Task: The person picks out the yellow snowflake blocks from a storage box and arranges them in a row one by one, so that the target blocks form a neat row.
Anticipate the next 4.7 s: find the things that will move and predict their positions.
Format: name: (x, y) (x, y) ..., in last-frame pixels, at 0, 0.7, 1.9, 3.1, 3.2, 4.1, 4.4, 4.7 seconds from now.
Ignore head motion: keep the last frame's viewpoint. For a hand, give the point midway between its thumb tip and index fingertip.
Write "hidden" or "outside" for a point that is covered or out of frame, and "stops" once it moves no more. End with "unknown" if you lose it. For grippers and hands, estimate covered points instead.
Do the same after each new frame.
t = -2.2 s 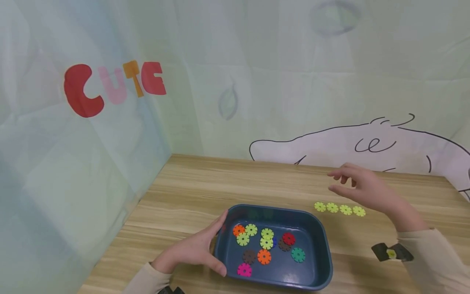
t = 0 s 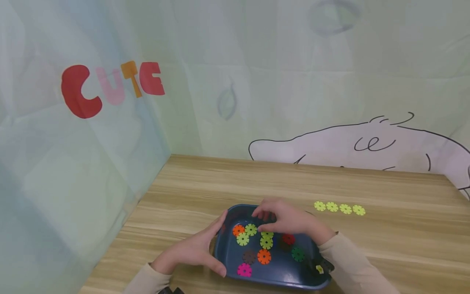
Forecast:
yellow snowflake block: (267, 234) (267, 234) (269, 237) (288, 208) (299, 203) (359, 191) (367, 194) (372, 199)
right hand: (246, 222) (250, 232) (254, 239) (273, 212) (283, 207) (343, 193) (350, 195) (356, 200)

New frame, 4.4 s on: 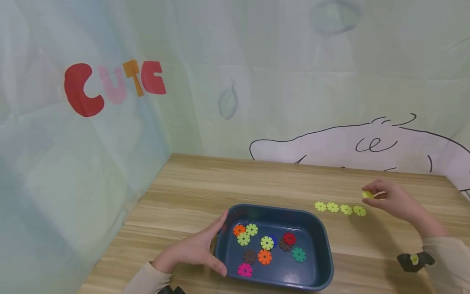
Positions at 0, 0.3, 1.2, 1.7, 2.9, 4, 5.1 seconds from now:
yellow snowflake block: (368, 195) (373, 200) (370, 210) (371, 211) stops
right hand: (351, 195) (357, 201) (356, 209) (356, 210) (327, 179) (268, 195) (251, 230)

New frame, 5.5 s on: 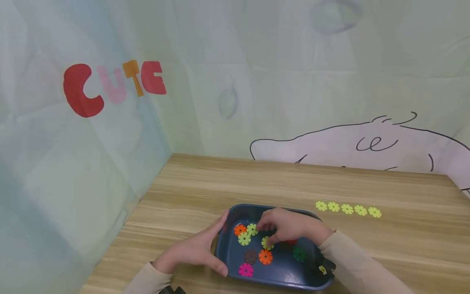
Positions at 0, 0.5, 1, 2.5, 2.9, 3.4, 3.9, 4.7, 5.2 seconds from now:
yellow snowflake block: (267, 243) (267, 243) (267, 243) (266, 241) (263, 237) (268, 218) (303, 197) (368, 189) (385, 196)
right hand: (252, 237) (255, 243) (256, 243) (256, 242) (252, 238) (257, 221) (291, 200) (354, 190) (371, 197)

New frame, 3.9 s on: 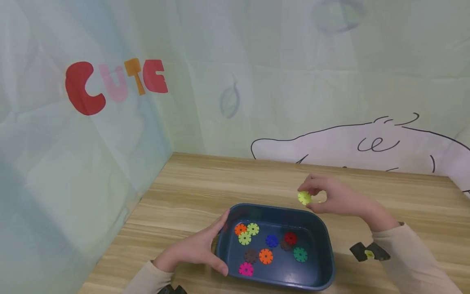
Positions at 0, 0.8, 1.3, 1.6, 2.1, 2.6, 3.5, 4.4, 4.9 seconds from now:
yellow snowflake block: (304, 197) (369, 190) (386, 197) (390, 204) (388, 211) (389, 214) stops
right hand: (292, 200) (355, 190) (371, 198) (377, 203) (377, 209) (377, 211) (375, 198) (323, 176) (288, 177)

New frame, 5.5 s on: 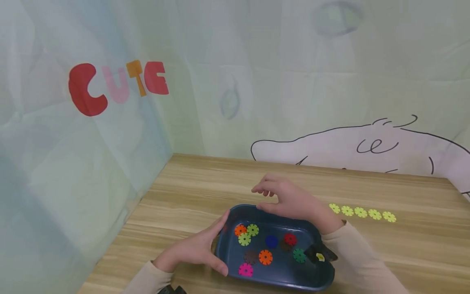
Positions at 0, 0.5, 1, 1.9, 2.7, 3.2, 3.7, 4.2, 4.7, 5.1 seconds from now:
yellow snowflake block: (245, 238) (245, 238) (245, 238) (244, 239) (244, 239) (246, 240) (246, 240) (244, 228) (268, 204) (305, 194)
right hand: (245, 199) (234, 214) (230, 227) (232, 239) (232, 240) (234, 241) (235, 243) (232, 230) (254, 206) (290, 196)

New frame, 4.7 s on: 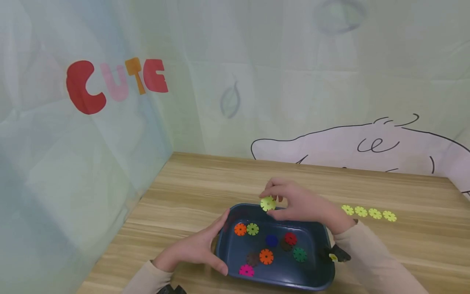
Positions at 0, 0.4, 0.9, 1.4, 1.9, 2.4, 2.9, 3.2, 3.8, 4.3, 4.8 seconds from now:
yellow snowflake block: (268, 203) (306, 193) (351, 194) (391, 197) (405, 202) (405, 210) (403, 215) stops
right hand: (254, 206) (291, 196) (336, 197) (373, 197) (388, 200) (390, 207) (390, 211) (389, 212) (389, 212) (391, 194) (361, 176)

